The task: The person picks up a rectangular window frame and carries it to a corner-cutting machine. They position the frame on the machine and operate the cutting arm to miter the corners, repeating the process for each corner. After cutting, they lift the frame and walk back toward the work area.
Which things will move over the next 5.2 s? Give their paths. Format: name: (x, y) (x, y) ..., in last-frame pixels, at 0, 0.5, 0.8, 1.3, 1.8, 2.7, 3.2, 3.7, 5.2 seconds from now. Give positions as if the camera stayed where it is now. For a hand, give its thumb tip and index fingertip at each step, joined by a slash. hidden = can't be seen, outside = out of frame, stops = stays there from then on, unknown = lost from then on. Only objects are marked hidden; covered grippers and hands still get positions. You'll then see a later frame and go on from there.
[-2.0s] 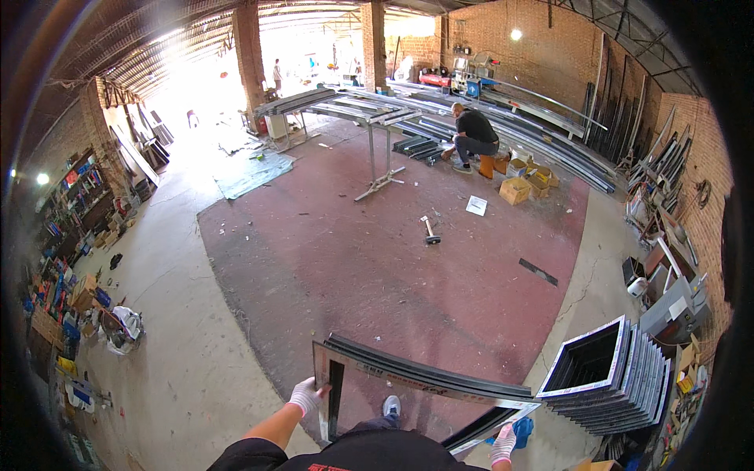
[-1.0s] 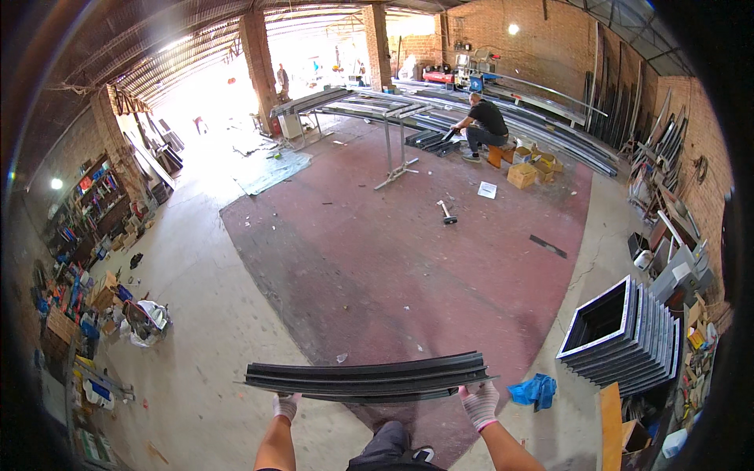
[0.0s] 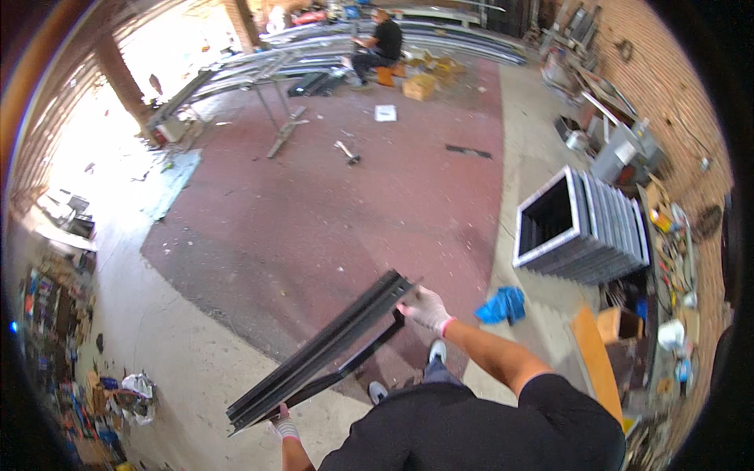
dark rectangular aluminium window frame: (325, 353) (367, 322) (369, 312) (335, 336) (339, 334) (325, 328) (320, 324) (318, 324) (312, 323)
left hand: (281, 400)/(268, 404) (278, 379)/(280, 374) (272, 361)/(274, 355) (278, 374)/(265, 378) (279, 377)/(270, 378) (313, 349)/(324, 335) (302, 336)/(314, 326) (300, 335)/(311, 326) (287, 340)/(301, 328)
right hand: (402, 307)/(407, 293) (447, 282)/(451, 275) (451, 286)/(455, 280) (416, 305)/(420, 297) (413, 301)/(418, 290) (405, 298)/(410, 287) (401, 295)/(405, 286) (398, 296)/(403, 286) (394, 299)/(403, 292)

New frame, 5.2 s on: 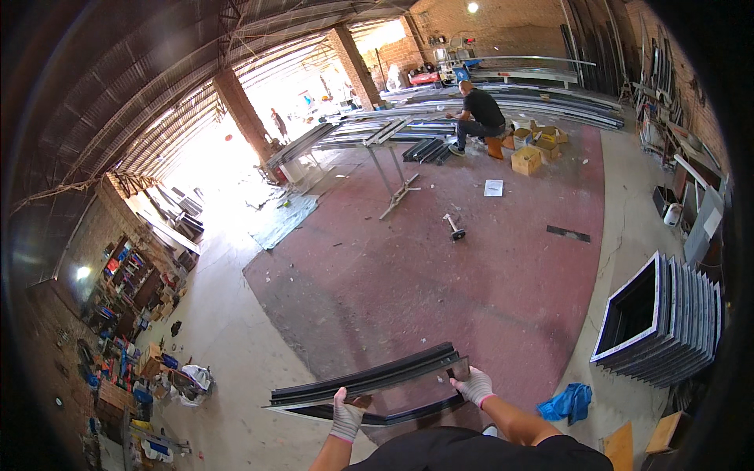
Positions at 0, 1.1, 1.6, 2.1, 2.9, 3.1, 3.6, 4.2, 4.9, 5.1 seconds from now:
dark rectangular aluminium window frame: (368, 382) (367, 382) (367, 375) (373, 358) (367, 349) (367, 353) (366, 353) (369, 346) (475, 300) (517, 282)
left hand: (339, 388)/(355, 383) (336, 387)/(351, 377) (338, 378)/(353, 369) (348, 357)/(364, 350) (349, 351)/(369, 348) (347, 355)/(368, 352) (349, 356)/(370, 350) (354, 354)/(377, 348) (462, 301)/(487, 302) (509, 284)/(532, 289)
right hand: (450, 380)/(462, 375) (446, 385)/(459, 377) (446, 376)/(462, 370) (454, 361)/(469, 358) (408, 338)/(397, 345) (396, 344)/(386, 350) (388, 349)/(381, 354) (393, 347)/(390, 346) (494, 312)/(490, 305) (530, 296)/(522, 285)

